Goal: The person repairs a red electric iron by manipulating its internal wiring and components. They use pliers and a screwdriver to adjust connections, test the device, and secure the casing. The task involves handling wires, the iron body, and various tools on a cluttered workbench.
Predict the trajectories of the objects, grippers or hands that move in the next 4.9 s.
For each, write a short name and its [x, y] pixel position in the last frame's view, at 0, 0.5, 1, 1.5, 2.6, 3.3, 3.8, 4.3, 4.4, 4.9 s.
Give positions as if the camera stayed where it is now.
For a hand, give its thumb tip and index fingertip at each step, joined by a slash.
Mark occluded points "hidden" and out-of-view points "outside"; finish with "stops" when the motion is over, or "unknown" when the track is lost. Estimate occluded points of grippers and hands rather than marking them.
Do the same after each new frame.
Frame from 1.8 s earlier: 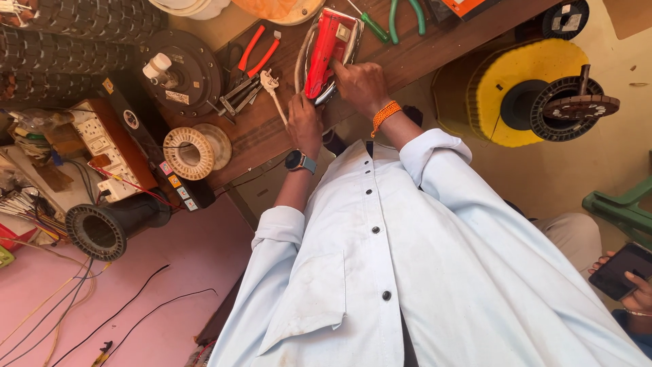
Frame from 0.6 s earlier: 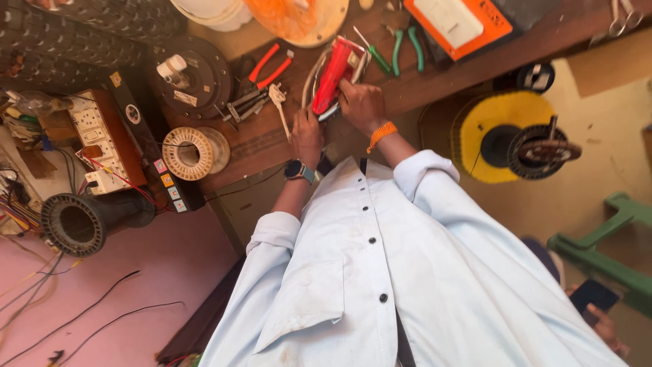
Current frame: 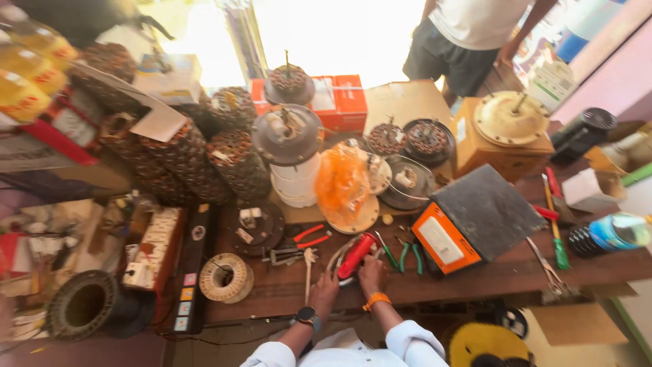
left hand: [330, 281]/[337, 264] [338, 273]/[344, 254] [344, 265]/[350, 248] [337, 277]/[344, 258] [336, 286]/[344, 265] stops
right hand: [361, 263]/[363, 260] [363, 259]/[364, 255] [364, 246]/[363, 242] [365, 261]/[368, 259] stops

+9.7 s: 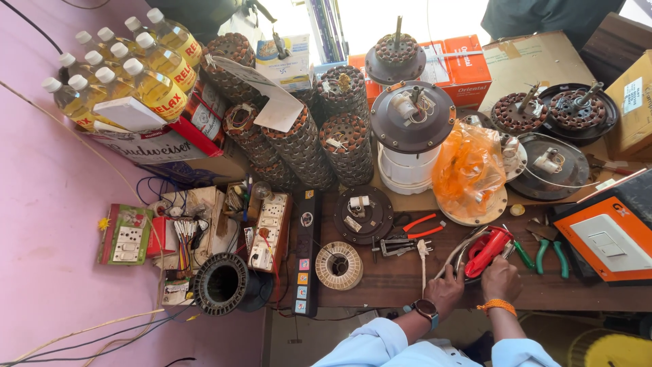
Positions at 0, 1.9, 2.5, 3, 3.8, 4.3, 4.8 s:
red electric iron: [487, 253] [462, 260] stops
green-handled pliers: [550, 249] [550, 249] [550, 249] [541, 254] [539, 266] [526, 264] [521, 298]
left hand: [452, 278]/[463, 257] [446, 288]/[433, 271] stops

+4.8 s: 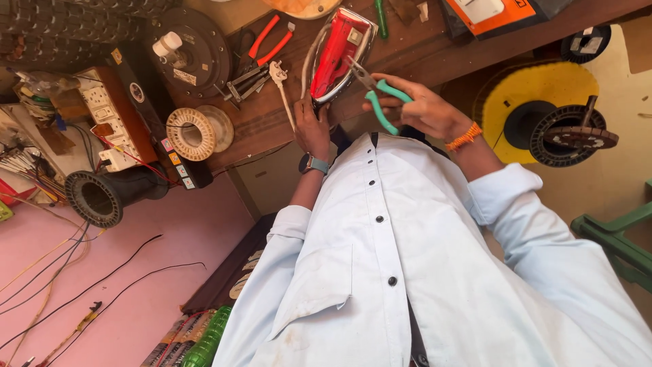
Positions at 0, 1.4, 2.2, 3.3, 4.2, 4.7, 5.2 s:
red electric iron: [339, 55] [371, 47] [381, 51] [373, 46] [375, 43] stops
green-handled pliers: [378, 95] [371, 77] [383, 80] [380, 85] [396, 64] [389, 59] [393, 84]
left hand: [327, 101]/[308, 86] [348, 86]/[361, 67] [358, 94]/[373, 69] [369, 107]/[334, 73] [370, 109]/[334, 75] [375, 110]/[338, 76] [362, 107]/[337, 74]
right hand: [404, 116]/[371, 79] [422, 82]/[404, 70] [420, 86]/[401, 80] [418, 93]/[394, 87] [436, 59]/[411, 68] [406, 44]/[411, 64] [416, 61]/[403, 85]

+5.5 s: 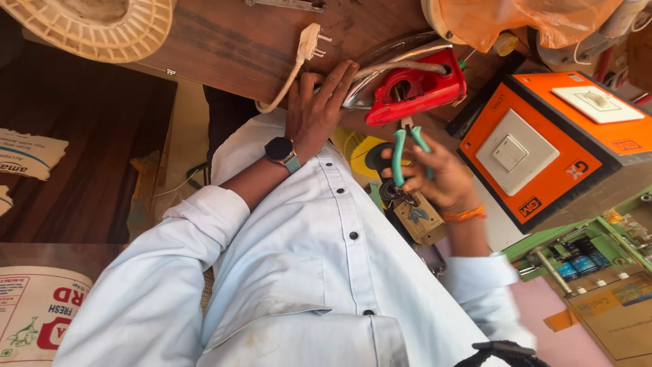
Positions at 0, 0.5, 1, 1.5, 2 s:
green-handled pliers: [409, 146] [440, 124] [435, 134] [437, 138] [431, 138]
left hand: [342, 109]/[353, 62] [333, 97]/[352, 62] stops
right hand: [416, 145]/[399, 131] [448, 130]/[431, 119] [453, 149]/[419, 122] [450, 115]/[419, 135] [444, 122]/[424, 124]

